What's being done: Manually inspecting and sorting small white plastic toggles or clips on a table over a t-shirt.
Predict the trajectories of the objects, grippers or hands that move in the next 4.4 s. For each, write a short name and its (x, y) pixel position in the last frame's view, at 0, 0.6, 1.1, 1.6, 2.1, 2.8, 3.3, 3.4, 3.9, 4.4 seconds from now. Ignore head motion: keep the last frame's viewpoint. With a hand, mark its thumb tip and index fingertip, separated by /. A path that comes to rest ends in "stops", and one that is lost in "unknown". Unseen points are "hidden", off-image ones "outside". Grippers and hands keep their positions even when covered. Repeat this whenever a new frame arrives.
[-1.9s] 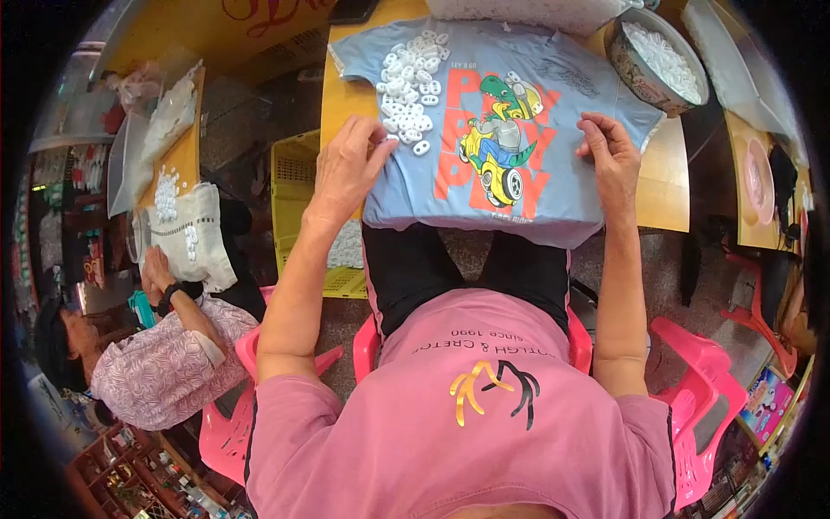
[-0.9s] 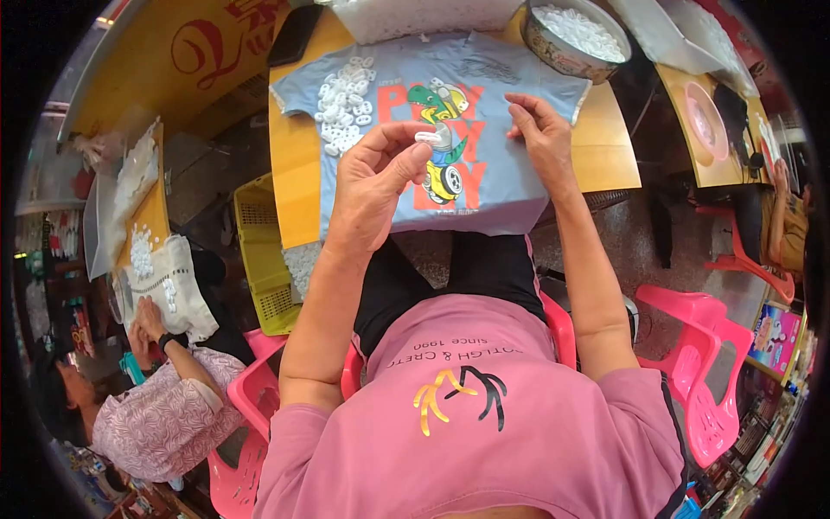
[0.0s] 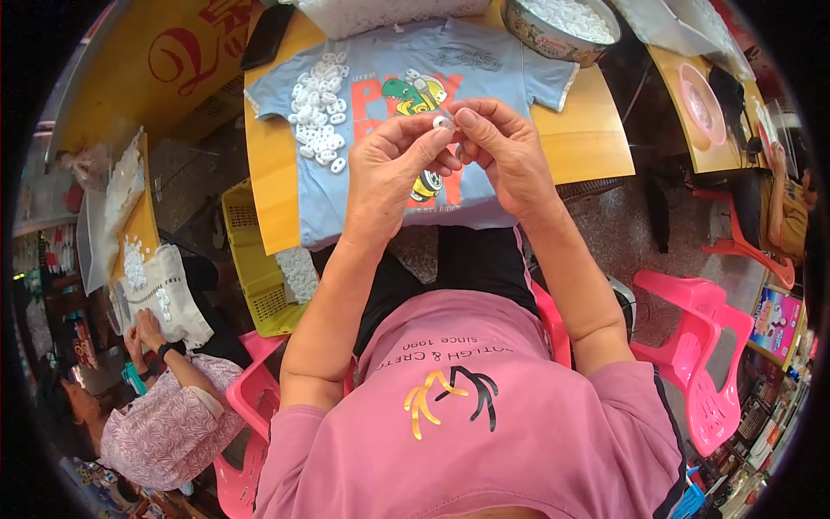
white oval plastic toggle: (442, 123) (336, 155) hidden hidden hidden hidden hidden hidden hidden hidden
small white plastic toggle insert: (412, 74) (412, 74) (412, 74) (412, 84) (412, 99) (423, 122) stops
left hand: (442, 131)/(446, 124) (338, 164)/(334, 149) (389, 90)/(389, 84) (410, 82)/(409, 69) (404, 100)/(410, 101) (417, 128)/(423, 123) stops
right hand: (467, 114)/(453, 109) (490, 99)/(486, 92) (493, 111)/(489, 105) (488, 114)/(485, 108) (478, 107)/(471, 103) (450, 115)/(435, 114) (454, 111)/(437, 111) (455, 112)/(439, 112) (443, 120)/(434, 117) (446, 118)/(435, 119)

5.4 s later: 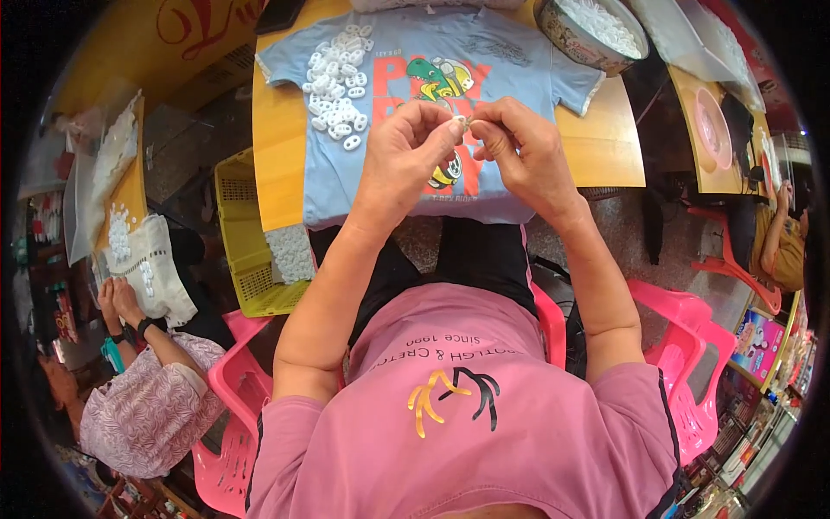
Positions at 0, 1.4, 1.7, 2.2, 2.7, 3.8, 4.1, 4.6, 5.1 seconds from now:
white oval plastic toggle: hidden hidden hidden hidden hidden (387, 112) (413, 109) stops
small white plastic toggle insert: (460, 121) (446, 133) (442, 140) (444, 171) (384, 174) (353, 139) (383, 123) (398, 121) (394, 121)
left hand: (460, 124)/(455, 125) (446, 136)/(444, 138) (439, 143)/(439, 144) (441, 174)/(440, 174) (384, 178)/(384, 175) (349, 149)/(353, 147) (379, 130)/(383, 129) (398, 130)/(396, 128) (393, 130)/(390, 129)
right hand: (480, 126)/(479, 120) (462, 143)/(466, 141) (467, 143)/(474, 138) (461, 178)/(464, 172) (404, 174)/(405, 173) (400, 101)/(390, 98) (432, 103)/(415, 96) (436, 110)/(425, 97) (433, 111)/(421, 100)

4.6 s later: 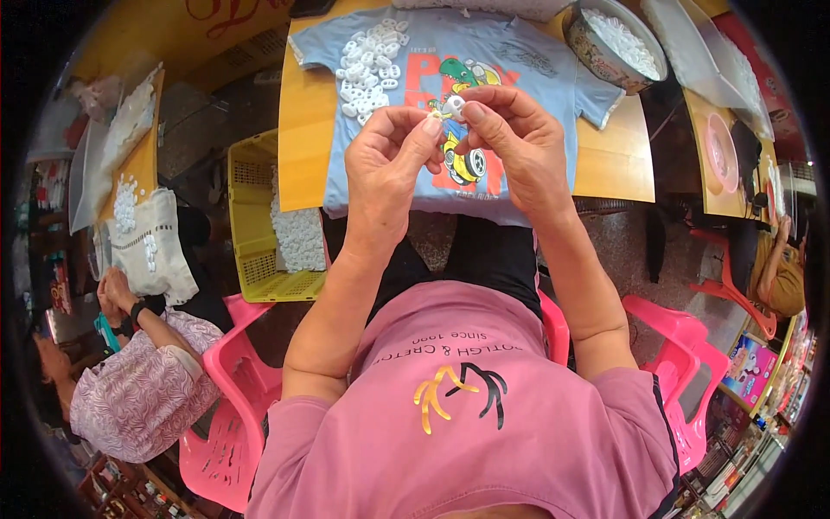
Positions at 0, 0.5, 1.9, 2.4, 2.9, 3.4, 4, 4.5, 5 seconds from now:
white oval plastic toggle: (455, 105) (450, 106) (404, 167) (343, 184) hidden hidden hidden hidden hidden
left hand: (436, 123)/(432, 121) (431, 121)/(427, 121) (403, 168)/(434, 153) (337, 194)/(371, 173) (259, 222)/(245, 208) (347, 152)/(345, 138) (372, 143)/(371, 131) outside outside
right hand: (474, 108)/(462, 94) (471, 108)/(458, 97) (424, 163)/(421, 110) (358, 186)/(356, 122) (525, 60)/(525, 51) (437, 106)/(434, 94) (420, 85)/(414, 70) outside outside

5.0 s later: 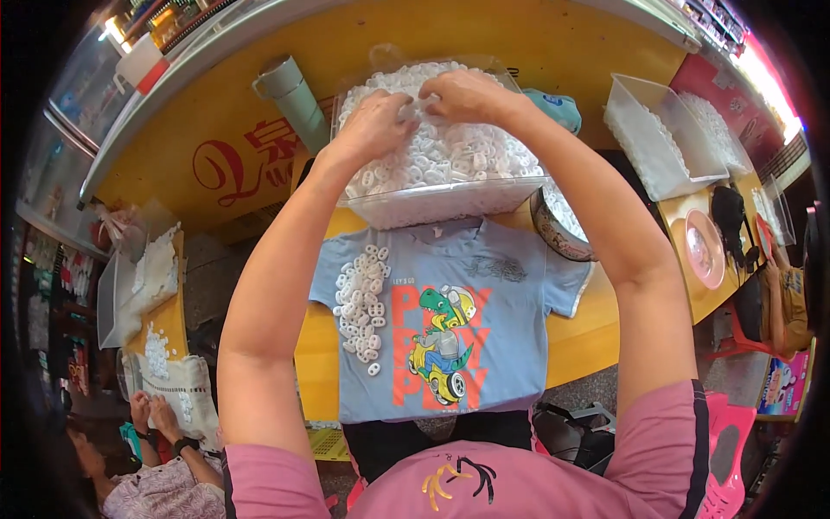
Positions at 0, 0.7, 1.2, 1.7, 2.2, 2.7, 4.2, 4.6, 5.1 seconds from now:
handful of white plastic toggle parts: hidden hidden hidden hidden (421, 103) (423, 64) (430, 305) (433, 316) (436, 316)
left hand: (411, 122)/(405, 100) (396, 97)/(401, 93) (396, 93)/(405, 96) (404, 93)/(412, 97) (394, 78)/(402, 86) (408, 29)/(414, 33) (378, 269)/(414, 262) (371, 269)/(418, 267) (371, 257)/(409, 245)
right hand: (435, 104)/(427, 92) (421, 92)/(419, 93) (399, 89)/(407, 95) (409, 74)/(413, 96) (415, 61)/(419, 81) (424, 30)/(419, 37) (451, 267)/(440, 265) (441, 289)/(433, 280) (455, 300)/(444, 284)

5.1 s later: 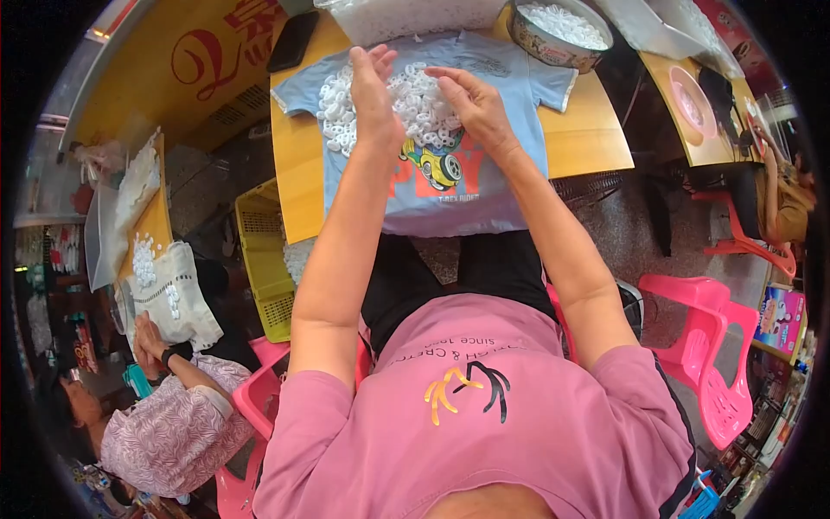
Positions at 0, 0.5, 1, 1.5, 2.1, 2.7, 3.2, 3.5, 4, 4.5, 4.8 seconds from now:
left hand: (352, 51)/(389, 50) (340, 57)/(357, 52) (368, 123)/(380, 120) (439, 153)/(440, 145) (439, 160)/(440, 149) (445, 154)/(445, 146) (435, 160)/(437, 155) (432, 163)/(433, 157) stops
right hand: (439, 82)/(427, 74) (439, 100)/(441, 93) (449, 140)/(452, 131) (455, 150)/(450, 140) (458, 157)/(453, 149) (470, 146)/(463, 150) (509, 90)/(481, 69) (516, 155)/(497, 123) (534, 123)/(531, 115) (510, 122)/(514, 117) (511, 120)/(514, 117)

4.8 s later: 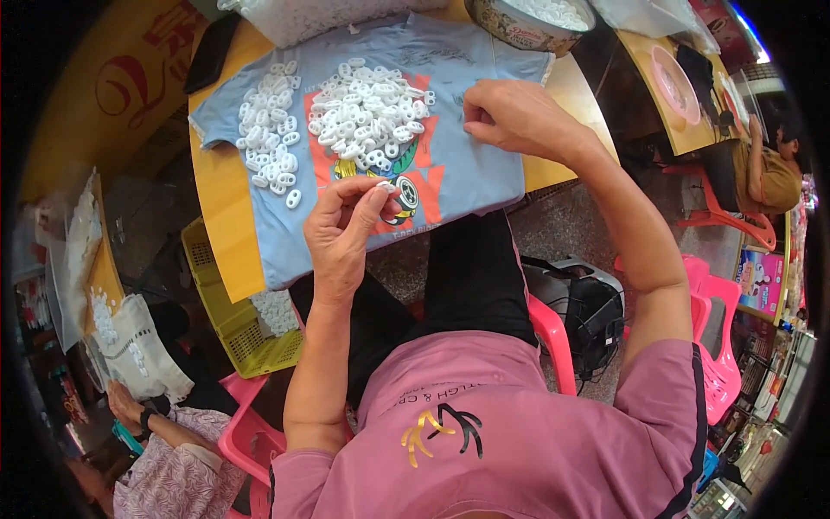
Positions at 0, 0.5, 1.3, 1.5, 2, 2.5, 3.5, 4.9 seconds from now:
small white plastic toggle insert: (386, 186) (376, 177) (377, 176) (378, 176) (379, 176) (378, 177) (378, 179) (397, 171)
right hand: (477, 121)/(481, 116) (489, 113)/(492, 104) (476, 116)/(482, 109) (476, 114)/(483, 106) (487, 108)/(490, 102) (495, 112)/(492, 105) (480, 116)/(486, 111) (426, 144)/(415, 151)

